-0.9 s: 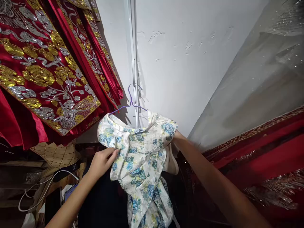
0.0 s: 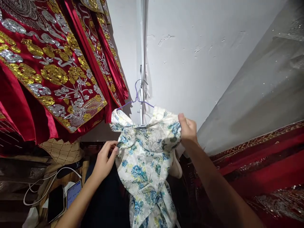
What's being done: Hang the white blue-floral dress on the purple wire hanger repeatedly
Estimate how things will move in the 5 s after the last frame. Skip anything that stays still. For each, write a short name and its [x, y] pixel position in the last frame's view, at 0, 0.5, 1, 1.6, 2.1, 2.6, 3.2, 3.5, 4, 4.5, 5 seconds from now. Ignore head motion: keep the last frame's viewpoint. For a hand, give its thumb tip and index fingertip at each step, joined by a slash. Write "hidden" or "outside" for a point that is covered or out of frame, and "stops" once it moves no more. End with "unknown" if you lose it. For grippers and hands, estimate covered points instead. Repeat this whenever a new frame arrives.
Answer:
white blue-floral dress: [145, 161] [142, 182] [142, 181] [152, 162] [146, 160] [150, 164] [141, 165] [144, 162] [149, 163] [147, 166] [149, 163]
purple wire hanger: [139, 108] [122, 137] [118, 157] [150, 118] [144, 117] stops
left hand: [117, 149]/[119, 145] [113, 129]/[118, 130] [132, 147]/[132, 130] [113, 142]/[113, 129] [136, 151]/[131, 149] [140, 154]/[141, 160] [139, 174]/[142, 168] [143, 171]/[145, 170] [149, 172]/[150, 176] [142, 171]/[140, 176] [139, 128]/[140, 128]
right hand: [178, 114]/[182, 128] [138, 196]/[148, 195] [164, 142]/[162, 130] [187, 123]/[183, 129] [179, 125]/[173, 128] [181, 139]/[186, 133] [145, 164]/[149, 180] [143, 170]/[145, 184] [154, 162]/[151, 176] [157, 110]/[156, 117] [143, 125]/[138, 135]

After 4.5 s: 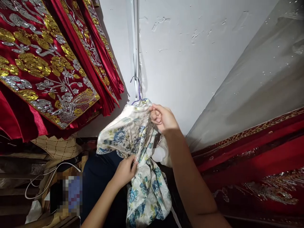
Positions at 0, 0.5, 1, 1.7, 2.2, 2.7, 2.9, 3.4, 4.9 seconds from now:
white blue-floral dress: [142, 158] [142, 157] [145, 162] [147, 181] [145, 183] [136, 186] [144, 178] [136, 168] [142, 153]
left hand: [138, 164]/[136, 168] [132, 121]/[133, 122] [92, 124]/[91, 131] [128, 162]/[130, 166] [146, 194]/[147, 195] [138, 170]/[142, 185] [129, 165]/[125, 173] [90, 140]/[94, 137] unknown
right hand: [151, 102]/[150, 110] [135, 118]/[131, 129] [139, 144]/[141, 155] [157, 155]/[161, 168] [146, 151]/[138, 148] [138, 211]/[146, 209] [158, 145]/[157, 153] [149, 128]/[146, 128] [185, 115]/[172, 119]

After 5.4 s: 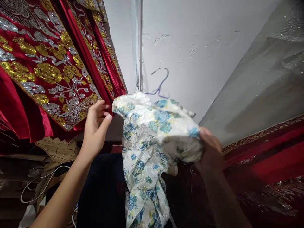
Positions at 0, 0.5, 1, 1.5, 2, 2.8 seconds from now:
white blue-floral dress: [150, 152] [141, 174] [140, 156] [145, 163] [140, 163] [140, 166]
purple wire hanger: [156, 97] [122, 153] [134, 105] [136, 115] stops
left hand: [112, 116]/[107, 102] [111, 166]/[124, 157] [131, 149]/[133, 137] [142, 162]/[141, 169] [137, 163]/[139, 151] [141, 125]/[145, 107]
right hand: [198, 133]/[192, 134] [164, 144]/[166, 123] [172, 108]/[169, 114] [178, 148]/[182, 145] [140, 167]/[140, 167] [148, 143]/[149, 132]

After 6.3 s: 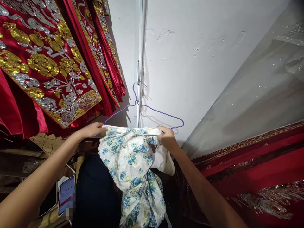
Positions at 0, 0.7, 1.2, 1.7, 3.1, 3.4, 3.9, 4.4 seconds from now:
white blue-floral dress: [136, 170] [133, 168] [139, 155] [135, 155] [141, 159] [133, 162] [135, 165] [132, 165]
purple wire hanger: [140, 116] [140, 116] [140, 116] [130, 105] [151, 109] [131, 113] [136, 115] [136, 115]
left hand: [109, 127]/[103, 130] [111, 113]/[117, 110] [104, 106]/[107, 108] [93, 107]/[106, 111] [109, 151]/[121, 148] [121, 160]/[119, 154] unknown
right hand: [159, 135]/[161, 136] [152, 144]/[149, 127] unknown

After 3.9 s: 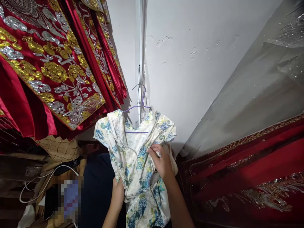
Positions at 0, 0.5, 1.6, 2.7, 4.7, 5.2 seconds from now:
white blue-floral dress: [140, 165] [137, 165] [141, 163] [143, 162] [157, 200] [140, 177]
right hand: [151, 151]/[152, 151] [138, 158]/[141, 159] [140, 170]/[141, 181] [148, 131]/[147, 139] unknown

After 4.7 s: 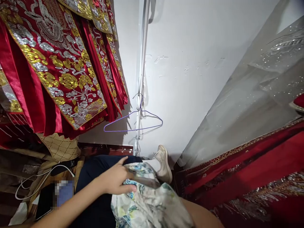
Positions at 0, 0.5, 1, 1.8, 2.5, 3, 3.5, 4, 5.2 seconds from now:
white blue-floral dress: [145, 199] [132, 179] [132, 185] [135, 175] [143, 164] [140, 161] [144, 159] [135, 167] [137, 159]
purple wire hanger: [138, 121] [138, 121] [138, 121] [138, 121] [138, 121] [138, 121] [145, 110] [123, 127] [139, 115]
left hand: [136, 190]/[131, 186] [102, 159]/[102, 160] [101, 164]/[97, 169] [122, 121]/[124, 113] [116, 121]/[114, 128] [110, 126]/[109, 128] [108, 118]/[111, 115] [130, 140]/[131, 134] [134, 155]/[138, 147]

